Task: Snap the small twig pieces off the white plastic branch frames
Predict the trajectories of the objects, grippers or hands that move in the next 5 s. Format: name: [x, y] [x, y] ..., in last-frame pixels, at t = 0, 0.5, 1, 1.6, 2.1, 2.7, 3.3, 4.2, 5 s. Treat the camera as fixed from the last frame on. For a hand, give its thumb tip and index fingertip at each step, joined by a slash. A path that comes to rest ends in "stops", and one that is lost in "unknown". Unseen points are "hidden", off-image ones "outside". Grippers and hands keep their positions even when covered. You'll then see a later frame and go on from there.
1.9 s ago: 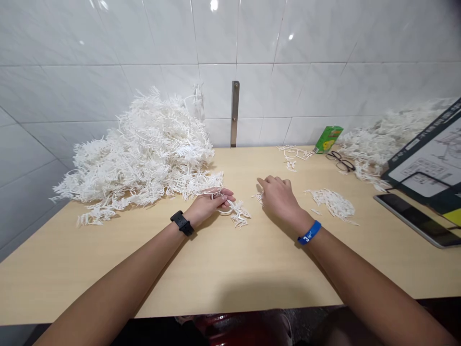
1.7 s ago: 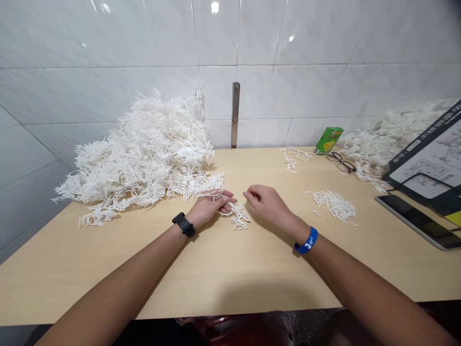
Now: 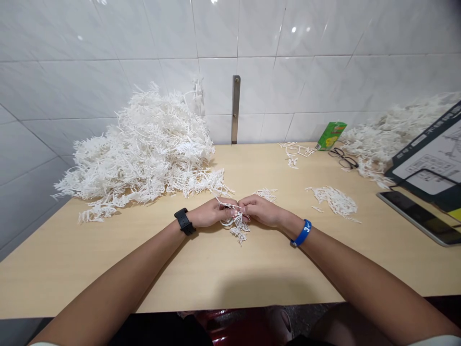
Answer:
left hand: [241, 213]/[242, 220] [240, 211]/[235, 220] [237, 203]/[230, 215] [239, 216]/[237, 222] [240, 213]/[233, 223] [242, 219]/[239, 224] [237, 207]/[232, 219] [236, 207]/[226, 223] [219, 182]/[238, 182]
right hand: [240, 215]/[247, 218] [239, 209]/[246, 214] [251, 193]/[248, 194] [235, 213]/[245, 222] [237, 211]/[248, 218] [233, 211]/[239, 222] [256, 187]/[254, 193] [240, 205]/[243, 216] [243, 200]/[241, 205]

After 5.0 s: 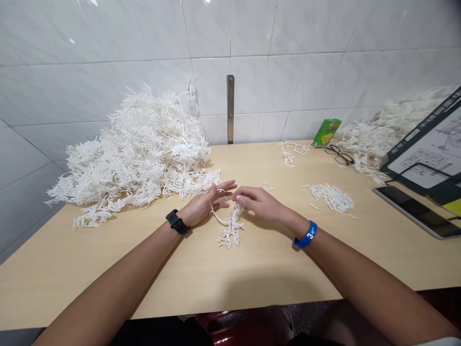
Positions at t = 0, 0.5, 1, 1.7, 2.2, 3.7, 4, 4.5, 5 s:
left hand: [215, 183]/[234, 182] [236, 205]/[238, 204] [237, 209]/[234, 219] [233, 206]/[228, 215] [233, 212]/[229, 220] [231, 198]/[230, 212] [233, 200]/[233, 207] [232, 199]/[230, 206] [234, 209]/[228, 217]
right hand: [240, 201]/[238, 205] [235, 200]/[233, 207] [231, 208]/[242, 217] [236, 204]/[236, 203] [228, 211]/[236, 218] [253, 194]/[247, 198] [232, 204]/[241, 212] [230, 203]/[240, 213] [231, 208]/[240, 217]

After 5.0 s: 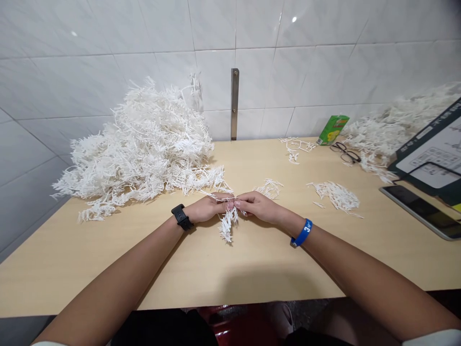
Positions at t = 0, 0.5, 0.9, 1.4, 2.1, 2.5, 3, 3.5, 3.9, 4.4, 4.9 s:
white plastic branch frame: [228, 214] [221, 212] [230, 211] [224, 214] [231, 211] [222, 205] [225, 205] [217, 198] [227, 199] [229, 201] [231, 196]
left hand: [237, 205]/[231, 213] [234, 204]/[233, 212] [237, 197]/[234, 206] [239, 203]/[227, 212] [237, 195]/[230, 207] [234, 193]/[229, 206] [230, 188]/[234, 198] [229, 186]/[228, 199] [227, 184]/[223, 198] [228, 186]/[223, 201] [228, 183]/[228, 189]
right hand: [234, 204]/[244, 214] [240, 197]/[248, 207] [239, 197]/[243, 202] [233, 208]/[239, 216] [235, 192]/[240, 207] [233, 199]/[241, 207] [247, 184]/[244, 193] [238, 198]/[250, 205] [264, 184]/[263, 189] [233, 207]/[246, 211] [237, 196]/[238, 200]

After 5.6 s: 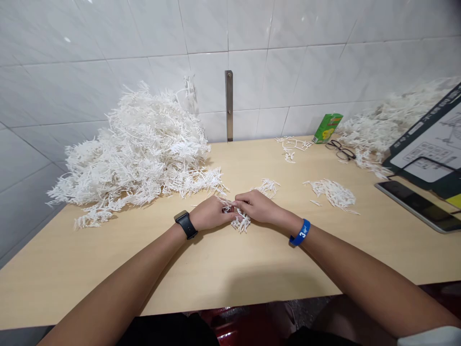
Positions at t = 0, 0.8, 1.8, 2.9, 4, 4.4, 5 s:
white plastic branch frame: [236, 214] [230, 204] [232, 206] [232, 205] [231, 199] [230, 194] [225, 199]
left hand: [239, 217]/[234, 219] [238, 208]/[231, 216] [235, 206]/[228, 218] [235, 203]/[230, 216] [234, 201]/[229, 206] [234, 195]/[231, 203] [230, 191]/[226, 203]
right hand: [235, 203]/[244, 213] [262, 181]/[256, 185] [258, 183]/[255, 189] [263, 182]/[254, 184] [236, 197]/[234, 193] [230, 202]/[236, 209] [230, 207]/[236, 214]

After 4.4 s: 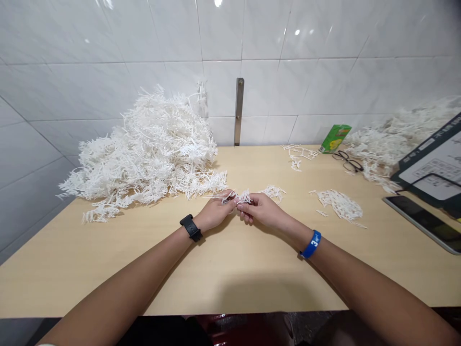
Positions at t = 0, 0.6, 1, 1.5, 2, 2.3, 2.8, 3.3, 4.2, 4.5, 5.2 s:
white plastic branch frame: [236, 198] [232, 203] [228, 196] [232, 200] [233, 202] [233, 200] [234, 200] [233, 201] [227, 198] [226, 196] [231, 204]
left hand: [240, 199]/[237, 207] [237, 196]/[232, 207] [234, 191]/[228, 206] [237, 196]/[237, 211] [239, 198]/[234, 211] [240, 199]/[234, 214] [241, 199]/[234, 213] [238, 198]/[236, 212] [233, 189]/[231, 202] [234, 190]/[230, 204] [240, 200]/[238, 214]
right hand: [236, 206]/[241, 213] [236, 211]/[242, 219] [247, 200]/[258, 211] [238, 208]/[245, 219] [241, 207]/[251, 218] [238, 207]/[244, 216] [235, 207]/[241, 216] [237, 204]/[242, 219] [246, 201]/[254, 215] [250, 203]/[271, 213] [239, 205]/[246, 216]

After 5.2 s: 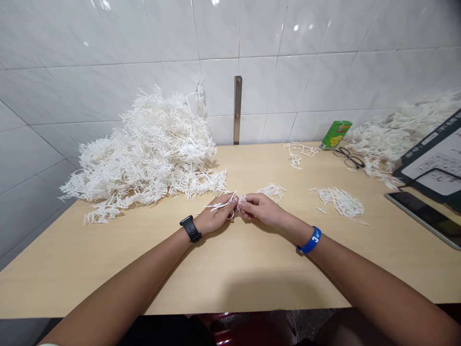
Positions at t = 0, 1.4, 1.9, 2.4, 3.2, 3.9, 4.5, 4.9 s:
white plastic branch frame: [230, 203] [225, 199] [227, 205] [226, 209] [226, 210] [215, 202] [207, 194] [206, 193]
left hand: [239, 199]/[237, 213] [232, 197]/[224, 206] [241, 205]/[232, 216] [245, 209]/[247, 221] [240, 209]/[229, 220] [224, 181]/[223, 194] [202, 171]/[202, 178] [201, 173]/[200, 179]
right hand: [238, 204]/[245, 215] [245, 202]/[263, 210] [239, 196]/[247, 210] [237, 202]/[247, 216] [245, 211]/[258, 219] [253, 198]/[271, 209] [266, 183]/[259, 183] [253, 201]/[245, 195]

